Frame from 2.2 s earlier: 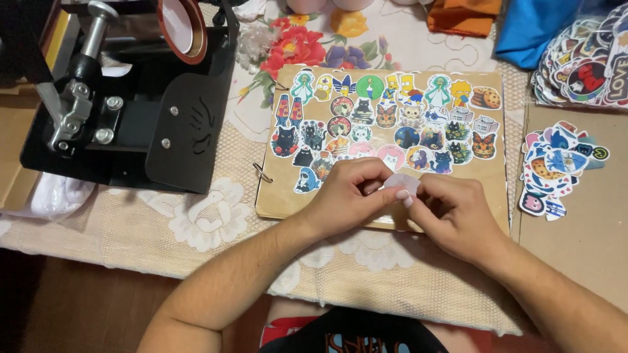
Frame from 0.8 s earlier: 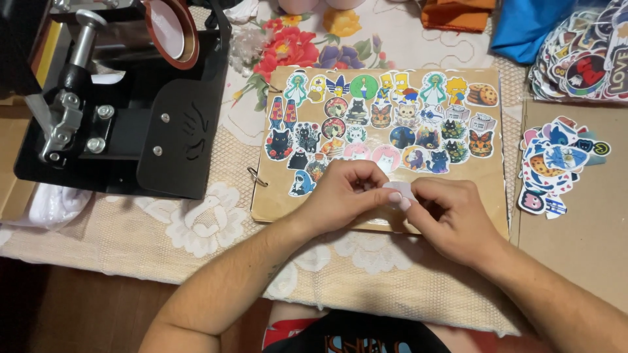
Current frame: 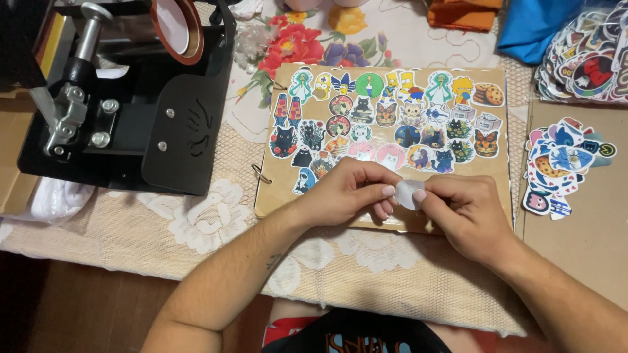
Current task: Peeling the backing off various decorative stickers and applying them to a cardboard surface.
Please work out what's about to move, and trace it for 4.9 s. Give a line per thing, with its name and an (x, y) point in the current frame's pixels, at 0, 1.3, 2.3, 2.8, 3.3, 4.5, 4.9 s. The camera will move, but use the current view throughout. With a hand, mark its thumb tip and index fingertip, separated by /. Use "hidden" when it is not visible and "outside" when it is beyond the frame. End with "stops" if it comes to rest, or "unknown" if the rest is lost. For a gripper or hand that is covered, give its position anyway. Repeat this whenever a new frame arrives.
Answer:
round black and cream sticker: (409, 193) (552, 167) hidden hidden hidden (540, 157) (540, 157)
dark blue cat sticker: (443, 161) (443, 161) (443, 161) (440, 164) (441, 165) (401, 182) (403, 195)
left hand: (395, 191)/(407, 190) (375, 156)/(380, 167) (342, 135)/(357, 123) (343, 136)/(357, 125) (344, 137)/(358, 125) (394, 185)/(386, 193) (400, 190)/(400, 195)
right hand: (418, 192)/(420, 217) (556, 161)/(554, 162) (445, 177)/(440, 147) (447, 175)/(442, 153) (453, 154)/(452, 161) (424, 194)/(419, 190) (407, 194)/(406, 208)

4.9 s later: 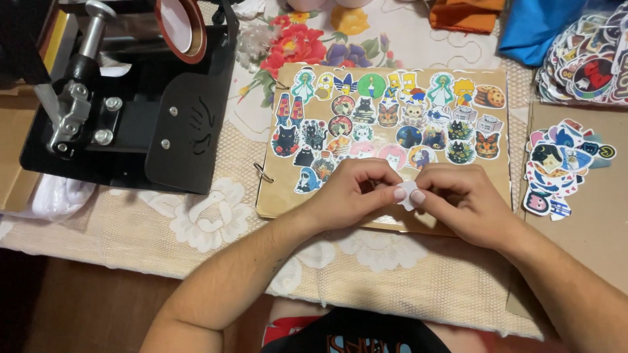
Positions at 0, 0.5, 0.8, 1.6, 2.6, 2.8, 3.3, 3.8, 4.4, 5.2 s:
dark blue cat sticker: (407, 193) (403, 184) (404, 186) (402, 187) (537, 166) (562, 162) (549, 160) stops
black cat with foliage sticker: (346, 179) (346, 179) (346, 179) (346, 179) (346, 179) (346, 179) (346, 179) (347, 170) (343, 177) (374, 186)
left hand: (404, 188)/(404, 193) (402, 189)/(396, 195) (404, 189)/(389, 205) (408, 195)/(401, 198) (383, 158)/(384, 172) (366, 142)/(378, 135) (305, 99)/(320, 90) (308, 111)/(328, 125) (311, 114)/(329, 129) (366, 189)/(360, 197)
right hand: (410, 192)/(409, 206) (411, 190)/(407, 203) (409, 192)/(423, 214) (411, 192)/(410, 205) (514, 145)/(508, 149) (572, 180)/(576, 176) (404, 187)/(404, 164) (344, 184)/(348, 145) (353, 170)/(352, 167) (404, 210)/(402, 198)

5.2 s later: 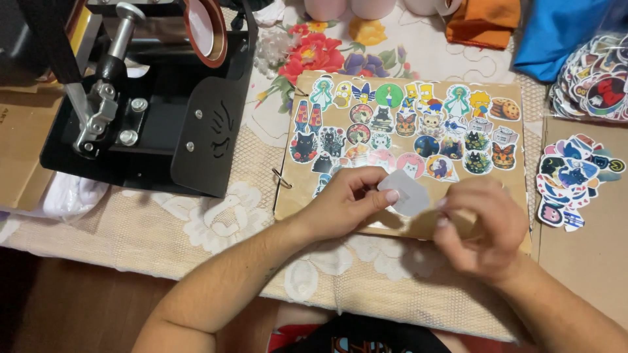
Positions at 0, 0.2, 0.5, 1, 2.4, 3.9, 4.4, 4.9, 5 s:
black cat with foliage sticker: (403, 193) (401, 207) (401, 201) (400, 202) (411, 191) (399, 198) (414, 192) (532, 168) (556, 163)
left hand: (396, 196)/(388, 204) (397, 203)/(397, 207) (407, 212)/(394, 211) (400, 211)/(392, 209) (381, 182)/(397, 171) (403, 199)/(385, 205) (392, 191)/(392, 195) (356, 141)/(364, 132) (341, 128)/(347, 125)
right hand: (435, 218)/(433, 206) (414, 203)/(415, 221) (412, 196)/(420, 218) (413, 198)/(420, 221) (422, 186)/(430, 208) (414, 192)/(417, 211) (440, 183)/(439, 199) (542, 158)/(541, 156) (572, 170)/(575, 176)

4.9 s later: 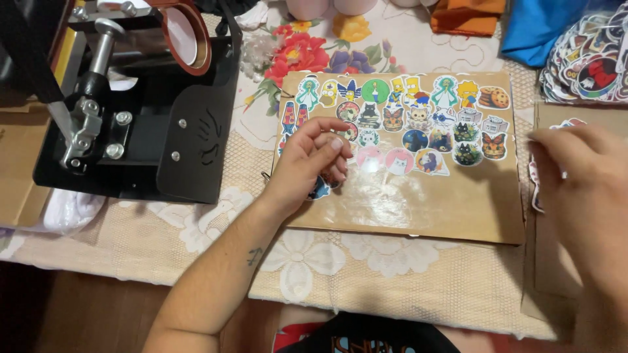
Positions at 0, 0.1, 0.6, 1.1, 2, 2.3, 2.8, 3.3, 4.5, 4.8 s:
black cat with foliage sticker: (522, 154) (547, 147) (554, 159) (560, 171) stops
light blue character sticker: (319, 188) (319, 188) (319, 188) (319, 188) (315, 189) (316, 190) (366, 201) (414, 192) (407, 187) (413, 180)
left hand: (339, 139)/(347, 130) (323, 127)/(329, 124) (266, 83)/(287, 75) (262, 48)/(268, 49) (264, 55)/(269, 49) (259, 55)/(269, 51) (350, 99)/(363, 95) (402, 183)/(405, 184) (396, 184)/(395, 193) (396, 184)/(398, 184)
right hand: (531, 144)/(530, 141) (563, 154)/(567, 160) (539, 193)/(529, 161) (320, 202)/(323, 171) (334, 191)/(326, 182) (326, 173)/(328, 178) (383, 182)/(382, 201) (433, 170)/(429, 167) (418, 194)/(398, 199) (435, 166)/(417, 163)

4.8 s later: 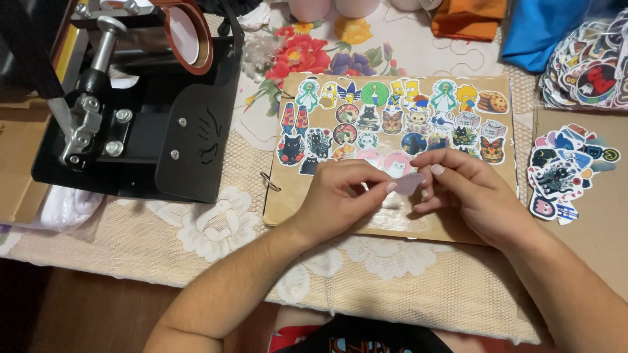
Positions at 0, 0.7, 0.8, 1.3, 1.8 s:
light blue character sticker: (406, 183) (477, 200) (544, 179) (560, 189) (560, 189)
left hand: (390, 186)/(392, 187) (397, 207)/(402, 199) (371, 176)/(377, 162) (325, 189)/(346, 119) (312, 213)/(329, 117)
right hand: (430, 170)/(412, 167) (494, 222)/(490, 207) (539, 200)/(539, 194) (407, 193)/(401, 173) (332, 181)/(335, 158)

